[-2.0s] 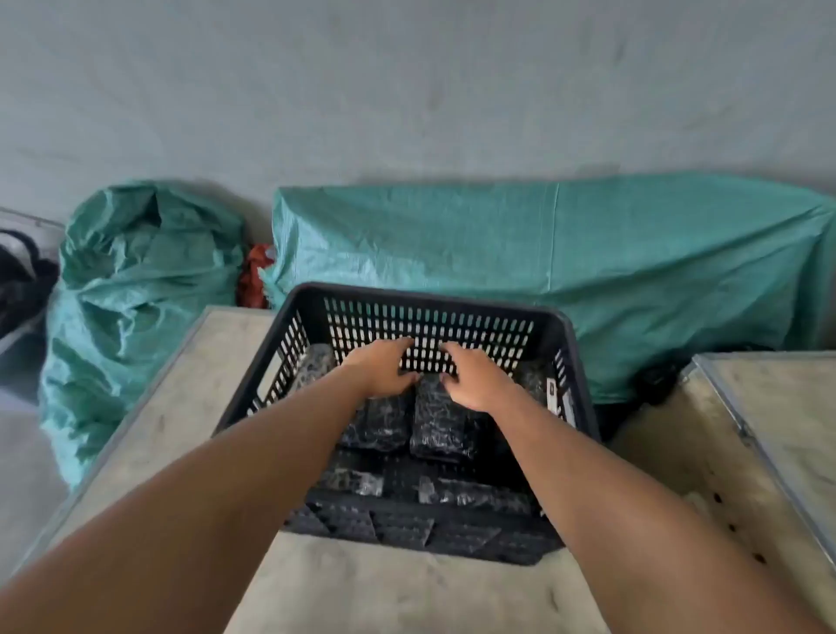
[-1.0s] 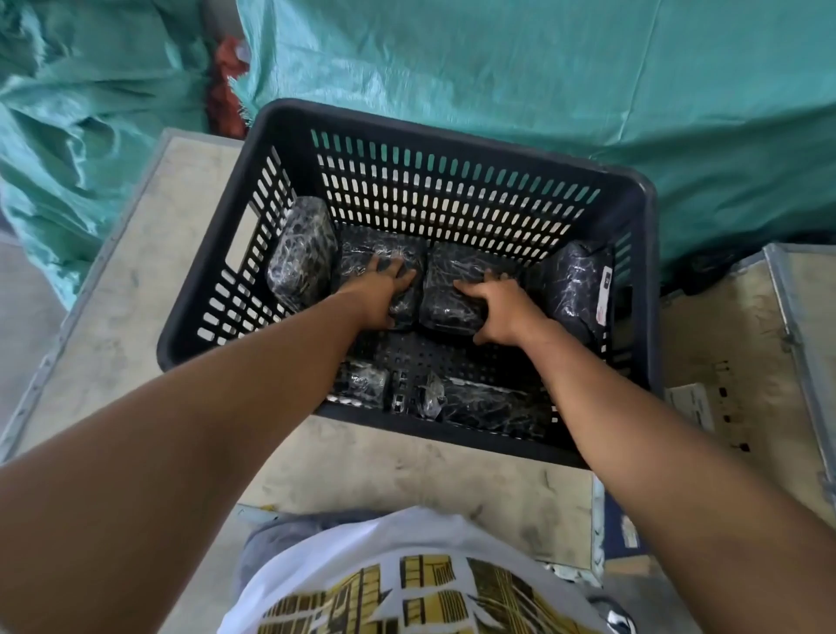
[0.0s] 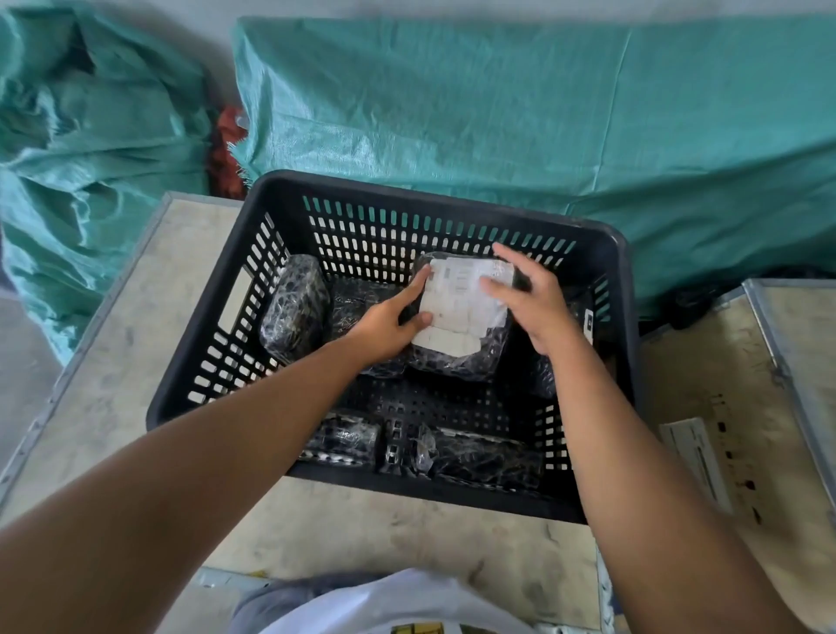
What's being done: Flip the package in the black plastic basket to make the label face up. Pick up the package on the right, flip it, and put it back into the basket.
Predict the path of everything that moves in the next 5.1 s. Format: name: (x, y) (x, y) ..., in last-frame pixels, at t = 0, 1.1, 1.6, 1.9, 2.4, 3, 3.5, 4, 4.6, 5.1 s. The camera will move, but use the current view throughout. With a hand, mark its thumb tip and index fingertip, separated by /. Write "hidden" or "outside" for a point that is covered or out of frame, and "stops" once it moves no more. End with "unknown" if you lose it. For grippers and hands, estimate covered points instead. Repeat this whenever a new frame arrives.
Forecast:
black wrapped package with torn white label: (461, 318) (458, 356) (472, 362) (469, 392) stops
smooth black package with red-printed label: (562, 346) (562, 346) (562, 346) (555, 357) (562, 403) (580, 386) (548, 241) (497, 322) (489, 330) (483, 335)
left hand: (433, 311)/(427, 262) (425, 376)/(436, 332) (422, 383)/(439, 331) (426, 385)/(442, 336) (488, 408)/(489, 323) (449, 243)/(496, 196) (453, 187)/(476, 132) (468, 330)/(462, 278) (447, 366)/(457, 308) (444, 363)/(451, 304)
right hand: (479, 280)/(491, 244) (484, 347)/(484, 302) (516, 357)/(552, 302) (500, 355)/(527, 302) (532, 345)/(561, 298) (612, 235)/(733, 85) (529, 236)/(623, 120) (479, 343)/(515, 280) (476, 377)/(505, 306) (475, 377)/(506, 313)

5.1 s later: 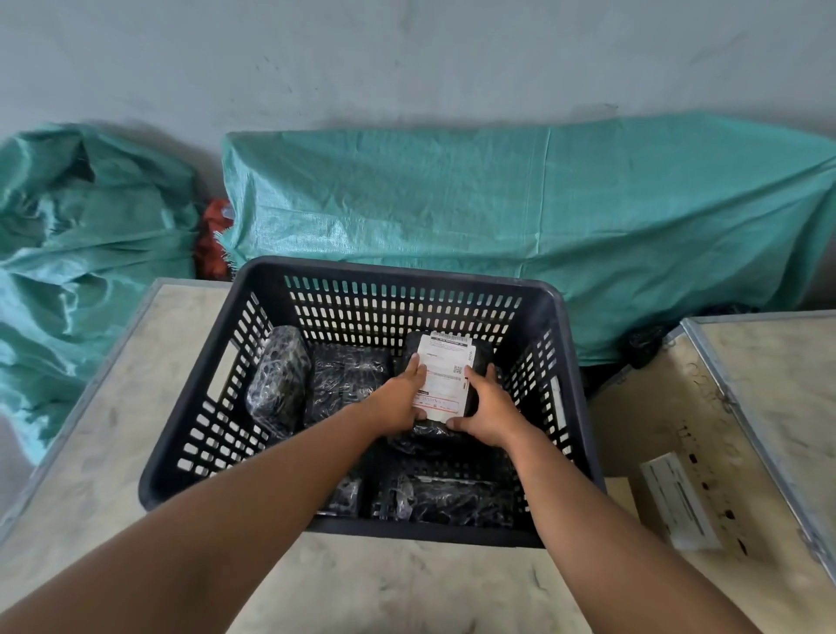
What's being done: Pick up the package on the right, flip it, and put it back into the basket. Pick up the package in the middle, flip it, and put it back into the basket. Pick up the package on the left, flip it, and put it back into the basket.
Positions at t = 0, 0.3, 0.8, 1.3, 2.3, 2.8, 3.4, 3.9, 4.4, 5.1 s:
smooth black package with red-printed label: (444, 383) (444, 446) stops
bubble-wrapped black package with barcode label: (455, 502) (455, 502) (452, 492) (455, 466) (475, 358) (454, 351) (454, 372) (453, 369) (452, 369) (459, 374)
left hand: (419, 416)/(422, 360) (423, 405)/(432, 352) (422, 498)/(433, 458) (415, 472)/(436, 438) (427, 365)/(442, 326) (422, 358)/(430, 321) (438, 383)/(431, 341) (437, 381)/(432, 338) (329, 361)/(333, 321) (213, 401)/(220, 348)
right hand: (448, 426)/(472, 365) (465, 420)/(471, 365) (485, 502)/(474, 485) (484, 490)/(470, 443) (525, 360)/(538, 280) (473, 385)/(494, 324) (459, 401)/(485, 348) (462, 401)/(481, 356) (402, 399)/(405, 365) (332, 425)/(337, 376)

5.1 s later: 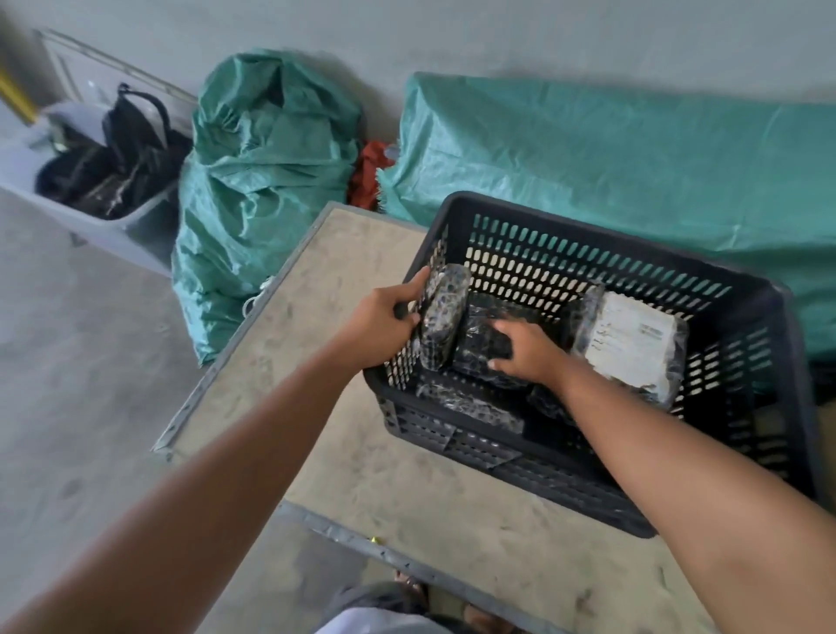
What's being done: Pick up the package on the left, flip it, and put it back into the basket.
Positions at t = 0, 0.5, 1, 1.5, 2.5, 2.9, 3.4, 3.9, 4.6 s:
black wrapped package with creased white label: (495, 340) (497, 337) (492, 316) (551, 329) (573, 295) (523, 307) (511, 331) (506, 335) (512, 353)
left hand: (410, 313)/(424, 267) (406, 316)/(424, 269) (407, 313)/(425, 270) (411, 312)/(427, 270) (517, 278)/(526, 230) (504, 300)/(501, 257) (480, 348)/(483, 302) (484, 343)/(488, 322) (420, 306)/(437, 261)
right hand: (489, 367)/(496, 324) (496, 387)/(469, 327) (498, 345)/(485, 303) (575, 313)/(574, 262) (637, 278)/(660, 229) (538, 310)/(568, 263) (525, 342)/(528, 322) (518, 354)/(524, 338) (421, 352)/(433, 299)

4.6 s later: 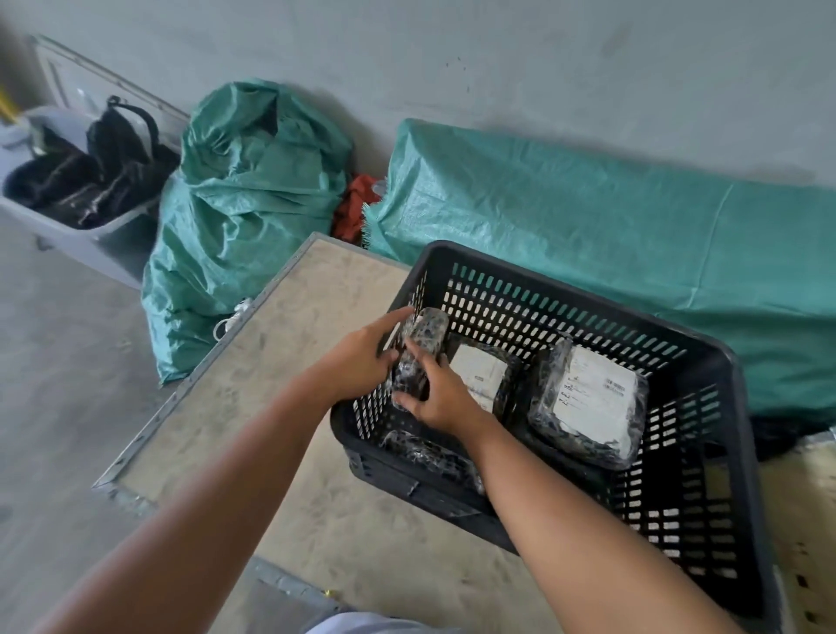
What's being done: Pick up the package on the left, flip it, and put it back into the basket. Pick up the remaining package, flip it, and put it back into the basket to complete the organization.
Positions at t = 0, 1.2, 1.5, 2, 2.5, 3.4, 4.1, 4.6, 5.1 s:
mottled bubble-wrapped package with large white label: (419, 352) (529, 374) (558, 371) (516, 349) (490, 368) (496, 371) (510, 407) stops
bubble-wrapped black package with barcode label: (431, 457) (431, 457) (431, 457) (431, 457) (431, 457) (431, 457) (447, 462) (450, 442) (532, 396)
left hand: (394, 352)/(413, 308) (480, 333)/(491, 322) (490, 332)/(512, 311) (483, 338)/(494, 314) (452, 406)/(474, 338) (449, 394)/(460, 339) (406, 459)/(436, 441) (412, 433)/(449, 398) (483, 365)/(488, 295)
right hand: (392, 395)/(407, 342) (595, 359)/(580, 305) (643, 334)/(631, 281) (522, 357)/(568, 308) (489, 380)/(523, 327) (485, 400)/(514, 341) (472, 489)/(456, 459) (469, 460)/(461, 438) (587, 380)/(575, 350)

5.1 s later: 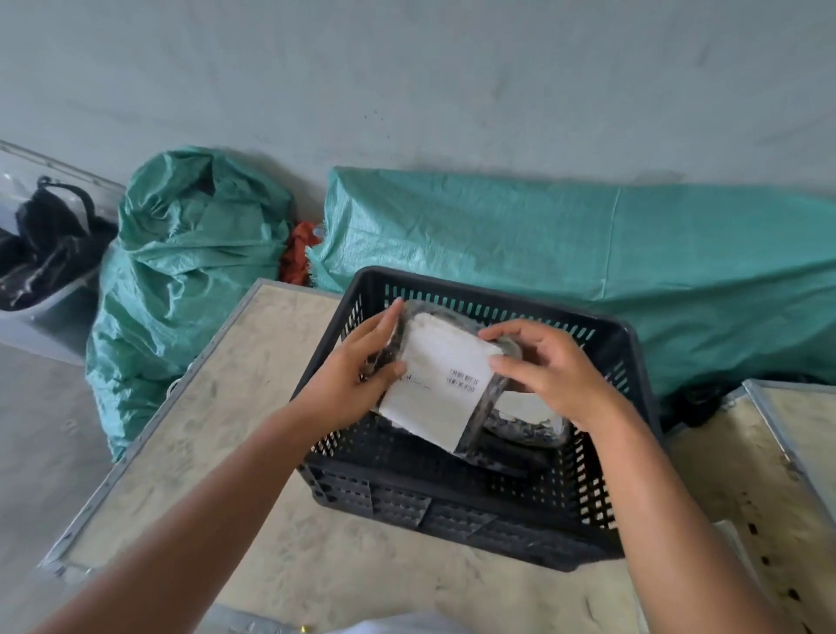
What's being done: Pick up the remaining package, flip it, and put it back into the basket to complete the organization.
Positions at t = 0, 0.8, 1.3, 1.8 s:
bubble-wrapped black package with barcode label: (440, 378) (439, 350) (428, 363) (432, 363)
left hand: (403, 363)/(399, 302) (409, 342)/(419, 315) (417, 379)/(410, 338) (418, 380)/(403, 336)
right hand: (487, 359)/(477, 336) (440, 379)/(459, 328) (434, 382)/(457, 347) (442, 375)/(462, 346)

